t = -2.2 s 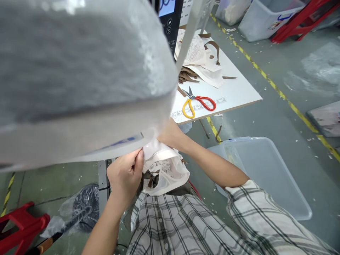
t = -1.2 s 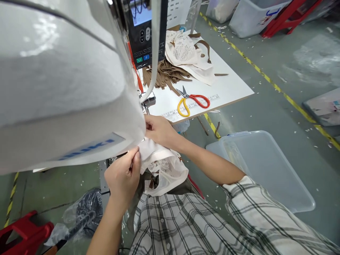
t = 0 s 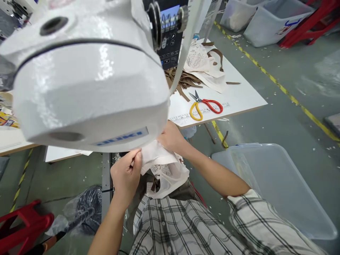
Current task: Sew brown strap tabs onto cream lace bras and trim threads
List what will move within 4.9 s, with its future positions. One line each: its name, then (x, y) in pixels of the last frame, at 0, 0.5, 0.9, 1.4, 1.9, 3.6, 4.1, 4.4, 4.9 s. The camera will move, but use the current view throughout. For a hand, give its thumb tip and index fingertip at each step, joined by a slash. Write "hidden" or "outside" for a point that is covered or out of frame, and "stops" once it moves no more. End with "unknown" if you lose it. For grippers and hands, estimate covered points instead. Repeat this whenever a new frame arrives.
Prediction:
cream lace bra with brown bow: (164, 169) (162, 171) (162, 179) (162, 176) (162, 172) (162, 179) (120, 202) (134, 169) (150, 160)
left hand: (138, 154)/(142, 150) (138, 157)/(142, 152) (151, 170)/(149, 159) (152, 178)/(154, 178) (150, 178)/(153, 178) (152, 187)/(151, 197) unknown
right hand: (147, 129)/(147, 130) (156, 139)/(157, 141) (160, 160)/(161, 159) (164, 193)/(163, 200) (163, 194)/(162, 199) (159, 179)/(161, 177) (144, 175)/(133, 185) (179, 152)/(171, 150) (211, 148)/(206, 145)

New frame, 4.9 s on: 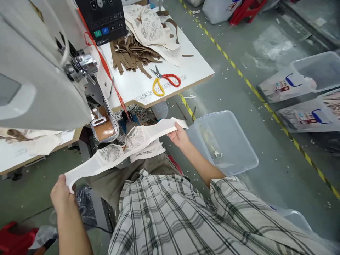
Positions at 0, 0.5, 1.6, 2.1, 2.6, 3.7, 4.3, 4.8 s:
cream lace bra with brown bow: (125, 147) (143, 140) stops
cream lace bra with brown straps: hidden hidden (12, 83) (9, 75) hidden (90, 165) (127, 157) (136, 154)
left hand: (68, 168)/(67, 177) (130, 162)/(122, 150) (9, 155)/(11, 155) (17, 79)/outside unknown
right hand: (174, 122)/(170, 120) (172, 133)/(173, 132) (135, 143)/(136, 142) (130, 150)/(131, 150) (118, 158)/(121, 159) (117, 143)/(119, 144) (130, 157)/(132, 147) (144, 157)/(145, 145)

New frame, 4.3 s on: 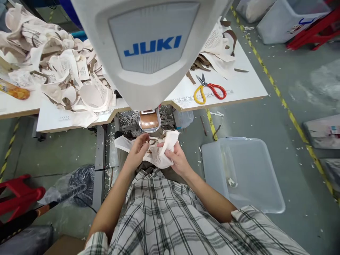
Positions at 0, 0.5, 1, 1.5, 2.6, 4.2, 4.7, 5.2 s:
cream lace bra with brown straps: (155, 150) (165, 149) (160, 147) (159, 147) (157, 144) hidden hidden hidden
red and yellow scissors: (207, 89) (207, 89) (207, 89) (207, 89) (207, 85) (177, 154) (177, 156) (175, 159)
left hand: (148, 144)/(149, 136) (161, 141)/(163, 141) (161, 156)/(166, 155) (167, 157)/(167, 158) (159, 146)/(154, 148) unknown
right hand: (164, 150)/(164, 142) (173, 155)/(176, 145) (171, 151)/(173, 153) (173, 150)/(172, 156) (204, 89)/(214, 80) (171, 158)/(168, 143) (169, 160)/(167, 144) (170, 162)/(166, 147)

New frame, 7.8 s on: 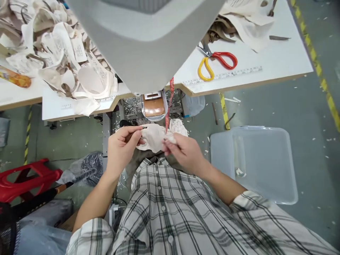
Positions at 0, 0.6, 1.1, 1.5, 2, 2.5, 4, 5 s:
cream lace bra with brown straps: (152, 137) (150, 135) (153, 140) (150, 139) (152, 140) (147, 143) (143, 123) (136, 119)
thread snips on red cord: (168, 139) (156, 134) (166, 126) (161, 135) (173, 126) (200, 116) hidden hidden
left hand: (140, 131)/(142, 129) (145, 133)/(145, 130) (150, 141)/(152, 140) (148, 138)/(148, 137) (141, 134)/(143, 133) (141, 138)/(141, 138) (165, 159)/(147, 114) (154, 133)/(151, 109)
right hand: (167, 141)/(168, 147) (150, 137)/(152, 141) (160, 126)/(163, 133) (154, 139)/(159, 141) (163, 130)/(169, 135) (198, 118)/(201, 115) (161, 107)/(164, 113) outside

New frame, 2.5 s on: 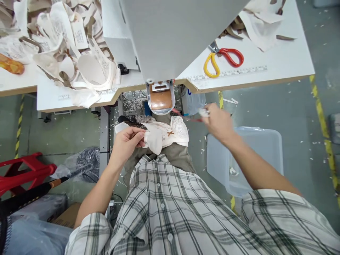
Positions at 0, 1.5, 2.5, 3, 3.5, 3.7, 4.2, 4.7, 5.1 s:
cream lace bra with brown straps: (150, 137) (151, 113) (141, 110) (174, 127) (165, 130) (166, 129) (158, 134) (150, 139) (153, 135)
thread snips on red cord: (203, 113) hidden hidden hidden hidden hidden hidden (238, 132) (197, 130)
left hand: (145, 131)/(144, 132) (172, 153)/(155, 105) (159, 126)/(158, 100) (178, 155)/(176, 129) (175, 135)/(170, 145) (174, 136)/(168, 146) (154, 137)/(155, 144) (148, 142)/(149, 148) (150, 142)/(152, 147)
right hand: (201, 114)/(204, 112) (172, 96)/(173, 103) outside (182, 118)/(178, 122) (176, 131)/(173, 133) (176, 134)/(171, 134) (184, 81)/(178, 78) (232, 110)/(227, 108) (197, 133)/(191, 134)

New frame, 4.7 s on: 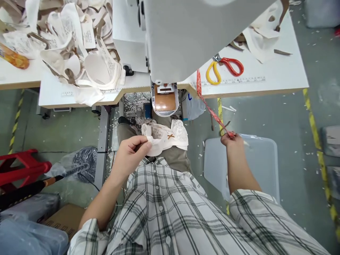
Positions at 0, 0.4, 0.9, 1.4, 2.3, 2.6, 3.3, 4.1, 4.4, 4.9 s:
cream lace bra with brown straps: (153, 140) (156, 136) (159, 133) (162, 133) (162, 133) (161, 134) (159, 136) stops
thread snips on red cord: (236, 138) (198, 133) (165, 146) (167, 146) (166, 146) (166, 146) (166, 146) (166, 148) (166, 149) (171, 138)
left hand: (150, 142)/(151, 148) (153, 142)/(154, 147) (155, 144)/(157, 148) (155, 144)/(158, 146) (155, 144)/(159, 145) (154, 143)/(159, 144) (153, 146)/(154, 150) (156, 147)/(155, 150) (156, 148)/(155, 151) (153, 146)/(152, 142)
right hand: (231, 117)/(227, 115) (198, 136)/(192, 137) (169, 140)/(161, 155) (171, 139)/(166, 155) (171, 139)/(161, 154) (170, 138)/(163, 154) (169, 139)/(166, 155) (168, 142)/(164, 156) (169, 142)/(165, 157) (160, 141)/(160, 143)

